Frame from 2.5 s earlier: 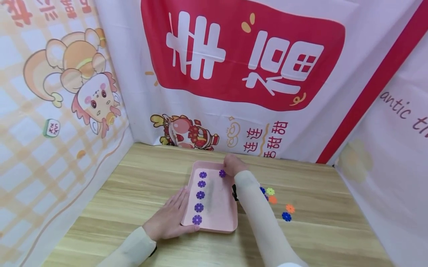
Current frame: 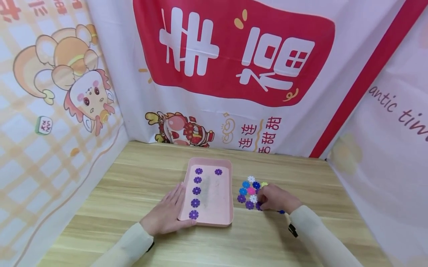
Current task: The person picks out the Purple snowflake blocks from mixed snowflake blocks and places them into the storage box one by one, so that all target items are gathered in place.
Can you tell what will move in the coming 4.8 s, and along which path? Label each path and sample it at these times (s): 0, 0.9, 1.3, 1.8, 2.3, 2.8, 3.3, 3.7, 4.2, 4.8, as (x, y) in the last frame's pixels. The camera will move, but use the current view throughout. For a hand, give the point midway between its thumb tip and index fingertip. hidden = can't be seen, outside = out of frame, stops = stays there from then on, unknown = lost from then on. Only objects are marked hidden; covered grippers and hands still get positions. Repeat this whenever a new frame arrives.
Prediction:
purple snowflake block: (259, 206) (259, 206) (259, 206) (258, 201) (240, 178) (222, 175) (219, 180) stops
right hand: (255, 206) (256, 207) (257, 206) (257, 197) (239, 176) (220, 173) (217, 176) (216, 177) (226, 175) (253, 190)

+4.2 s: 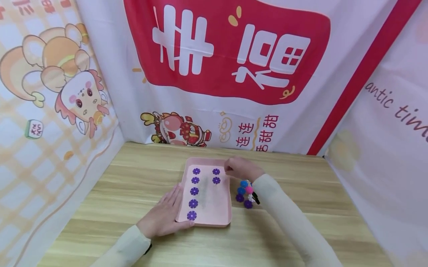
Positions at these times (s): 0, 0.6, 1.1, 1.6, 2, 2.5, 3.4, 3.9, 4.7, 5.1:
purple snowflake block: (258, 192) (258, 192) (257, 190) (257, 191) (255, 186) (233, 181) (217, 188) stops
right hand: (223, 174) (250, 189) (253, 193) (253, 191) (253, 186) (230, 180) (215, 184) unknown

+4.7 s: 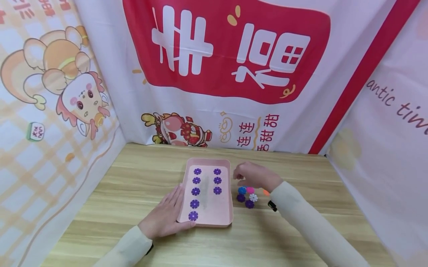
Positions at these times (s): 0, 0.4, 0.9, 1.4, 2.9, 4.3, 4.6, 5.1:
purple snowflake block: (249, 204) (249, 204) (248, 204) (248, 203) (237, 188) (219, 203) stops
right hand: (232, 184) (243, 202) (243, 205) (243, 205) (235, 186) (213, 198) (213, 195) (228, 187)

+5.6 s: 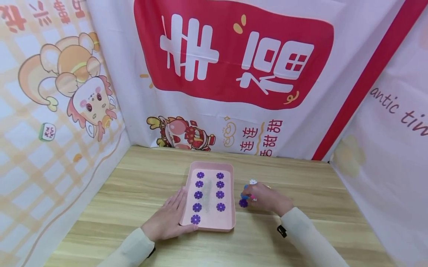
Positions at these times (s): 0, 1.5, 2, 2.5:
purple snowflake block: (243, 203) (249, 200) (237, 196) (223, 209)
right hand: (241, 201) (244, 198) (232, 193) (219, 204)

